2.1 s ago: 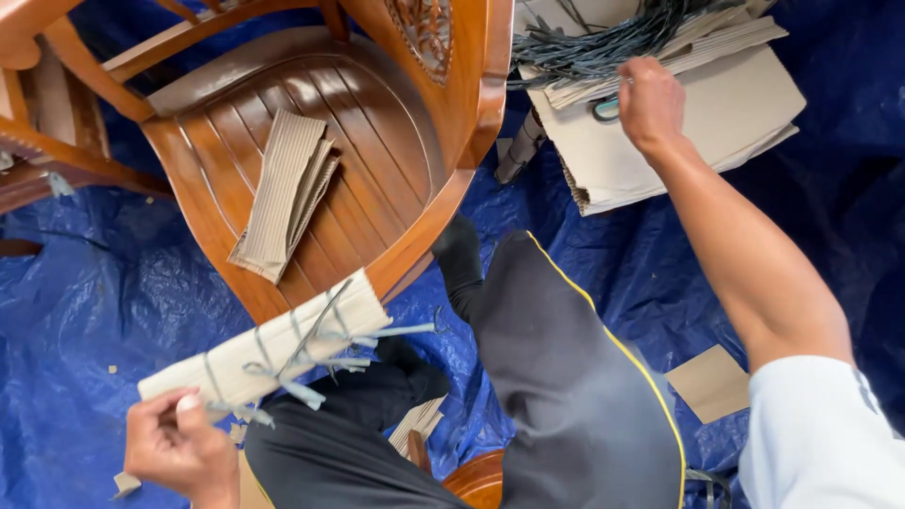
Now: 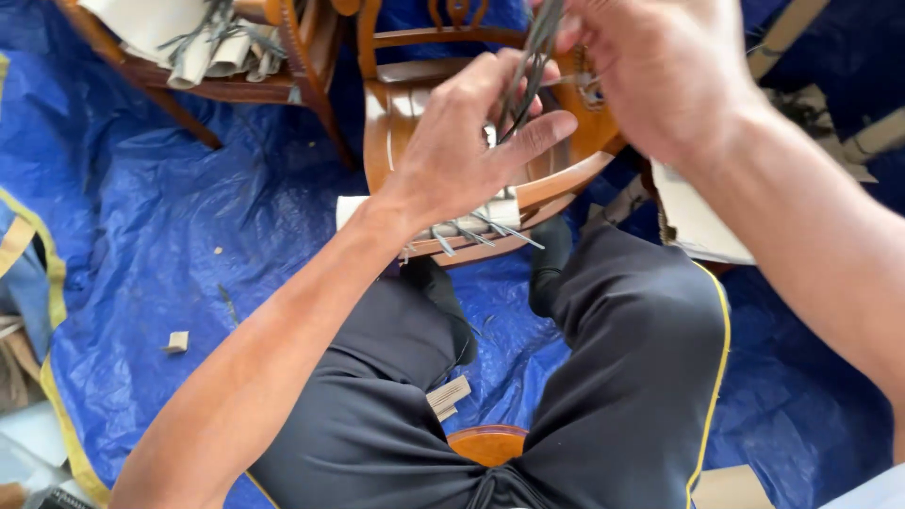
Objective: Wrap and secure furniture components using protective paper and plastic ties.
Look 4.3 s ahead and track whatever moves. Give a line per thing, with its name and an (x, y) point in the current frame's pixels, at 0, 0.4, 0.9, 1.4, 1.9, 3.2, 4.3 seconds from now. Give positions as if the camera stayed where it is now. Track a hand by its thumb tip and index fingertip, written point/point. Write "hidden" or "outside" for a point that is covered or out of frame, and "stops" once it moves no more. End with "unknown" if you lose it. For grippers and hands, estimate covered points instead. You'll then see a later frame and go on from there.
grey plastic tie: (526, 73) (398, 107) (372, 131) (365, 99) (380, 62) (376, 233) (309, 180)
grey plastic tie: (534, 64) (396, 96) (451, 38) (484, 30) (397, 60) (373, 107) (373, 107)
grey plastic tie: (529, 78) (398, 152) (457, 109) (486, 70) (429, 112) hidden (388, 116)
left hand: (566, 117)/(532, 62) (380, 60)/(413, 76) (353, 69)/(378, 84) (323, 46)/(349, 59) (330, 70)/(336, 73) (372, 244)/(373, 245) (323, 195)/(317, 197)
right hand: outside/(539, 1) (414, 109)/(418, 127) (463, 54)/(460, 74) (502, 2)/(501, 18) (398, 83)/(401, 95) (358, 179)/(361, 181) (323, 179)/(330, 182)

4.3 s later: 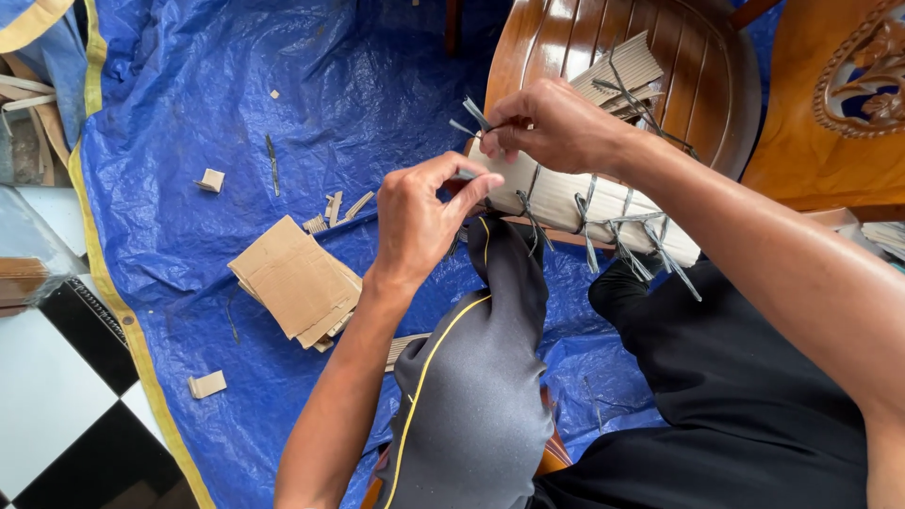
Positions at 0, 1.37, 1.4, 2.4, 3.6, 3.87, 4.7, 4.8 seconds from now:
grey plastic tie: (478, 141) (489, 164) (490, 163) (478, 195) (479, 193) (482, 192) (482, 178) (484, 186)
left hand: (498, 180)/(484, 174) (479, 173)/(470, 170) (478, 175)/(469, 171) (476, 179)/(486, 175) (481, 219)/(481, 220) (473, 223)/(480, 229) stops
right hand: (490, 142)/(491, 145) (485, 152)/(490, 164) (484, 154)/(489, 165) (503, 180)/(496, 165) (474, 179)/(482, 170) (475, 150)/(499, 153) (490, 180)/(501, 175) (491, 184)/(497, 181)

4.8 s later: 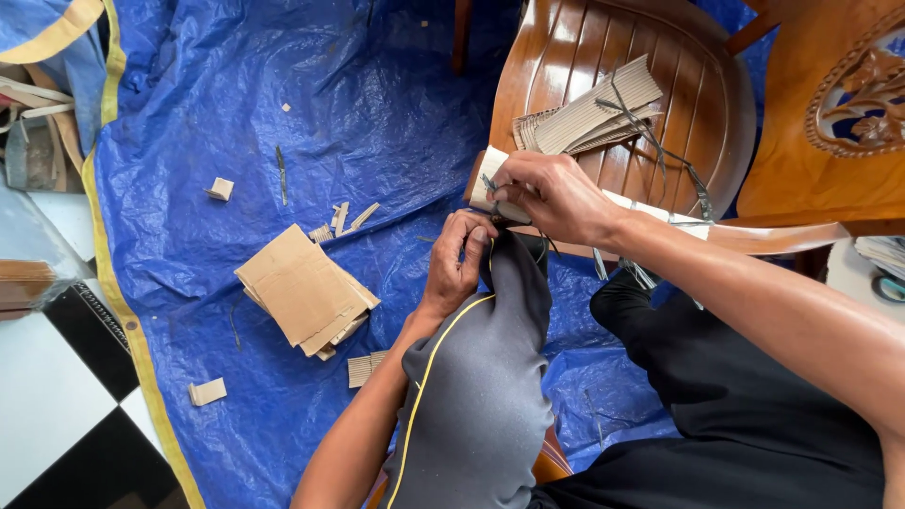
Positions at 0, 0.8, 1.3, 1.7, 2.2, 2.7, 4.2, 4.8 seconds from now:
grey plastic tie: (493, 195) (487, 209) (485, 217) (492, 210) (484, 218) (499, 221) (493, 208) (502, 210)
left hand: (482, 228)/(489, 234) (482, 204)/(474, 212) (510, 222)/(478, 193) (486, 215)/(477, 205) (478, 212)/(476, 200) (500, 216)/(491, 209) (487, 204)/(483, 195) (478, 189)/(478, 175)
right hand: (501, 193)/(506, 190) (494, 202)/(494, 199) (489, 197)/(492, 205) (490, 195)/(493, 201) (492, 203)/(493, 204) (499, 213)/(505, 209) (511, 212)/(520, 195) (611, 86)/(612, 88)

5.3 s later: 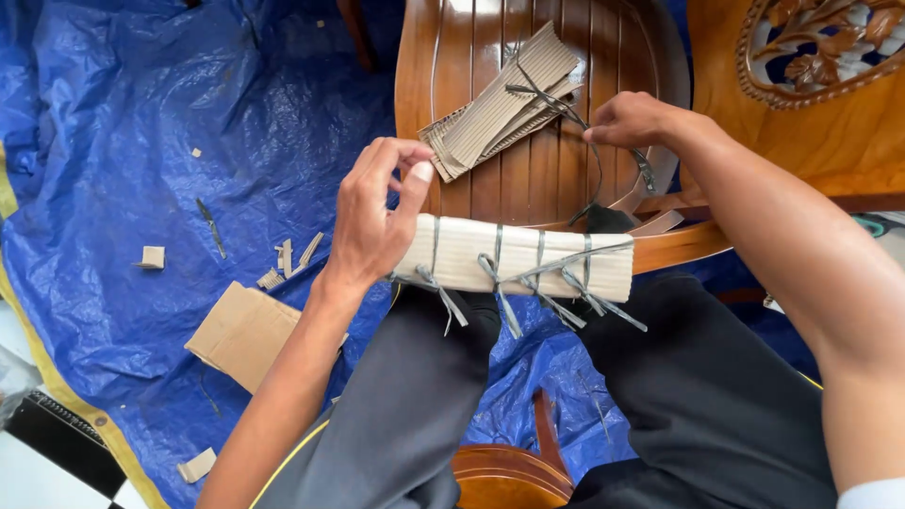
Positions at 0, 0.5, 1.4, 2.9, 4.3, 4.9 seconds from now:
grey plastic tie: (568, 113) (585, 51) (753, 200) (777, 307) (785, 343) (736, 355)
corrugated paper strip: (506, 96) (506, 96) (506, 96) (530, 111) (495, 122) (540, 139)
stack of corrugated paper strips: (512, 112) (512, 112) (512, 112) (543, 132) (502, 159) (539, 167)
left hand: (429, 168)/(427, 160) (430, 159)/(436, 160) (456, 183)/(433, 178) (523, 170)/(517, 160) (503, 124)/(488, 115) (542, 164)/(534, 112)
right hand: (586, 137)/(594, 132) (609, 86)/(601, 89) (768, 205)/(739, 200) (783, 300)/(781, 310) (790, 340)/(786, 335) (732, 364)/(728, 369)

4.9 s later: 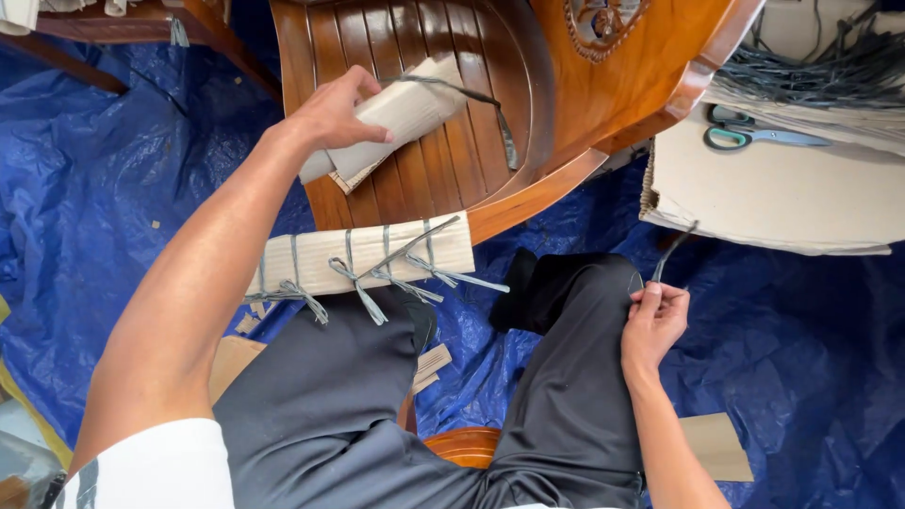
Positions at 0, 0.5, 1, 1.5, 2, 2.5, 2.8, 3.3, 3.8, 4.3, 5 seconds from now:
grey plastic tie: (659, 271) (646, 255) (639, 252) (628, 254) (627, 255) (627, 257) (627, 260) (562, 265) (597, 197) (556, 204) (550, 164)
corrugated paper strip: (396, 113) (405, 125) (407, 102) (537, 152) (514, 199) (526, 204) (521, 197) (509, 201) (510, 194) (507, 191) (498, 196)
stack of corrugated paper strips: (385, 141) (378, 109) stops
left hand: (392, 137)/(372, 89) (392, 146)/(377, 114) (397, 116)/(389, 97) (504, 169)/(510, 153) (487, 206)/(489, 165) (550, 237)/(523, 188) (565, 209)/(539, 184) (558, 207)/(537, 179) (556, 216)/(544, 176) (564, 199)/(549, 165) (565, 171)/(541, 153)
right hand: (654, 282)/(652, 288) (642, 264)/(640, 271) (637, 262)/(635, 270) (629, 261)/(626, 271) (629, 265)/(626, 276) (629, 266)/(626, 276) (630, 267)/(626, 277) (573, 249)/(558, 239) (572, 180)/(543, 192) (558, 195)/(545, 190) (579, 175)/(553, 185)

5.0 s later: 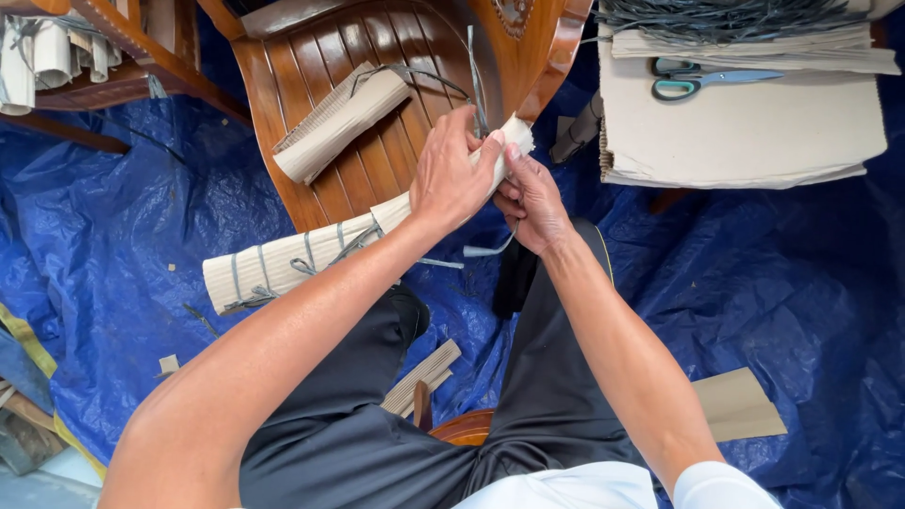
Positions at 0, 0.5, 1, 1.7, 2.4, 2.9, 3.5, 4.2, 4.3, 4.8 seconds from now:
grey plastic tie: (486, 139) (484, 139) (495, 157) (505, 151) (498, 145) (502, 133) (513, 133) (505, 140) stops
left hand: (496, 141)/(477, 130) (497, 138)/(481, 140) (499, 171)/(485, 135) (493, 161)/(497, 142) (502, 145)/(487, 145) (502, 163)/(493, 153) (505, 100)/(498, 109) (491, 132)/(482, 140) (497, 128)/(488, 142) (501, 113)/(498, 128)
right hand: (516, 145)/(497, 158) (507, 149)/(509, 178) (508, 172)/(510, 188) (522, 123)/(524, 141) (539, 129)/(514, 132) (508, 135)/(509, 140) (510, 134)/(502, 146) (503, 150)/(503, 142) (503, 147)/(512, 139) (508, 151)/(521, 150)

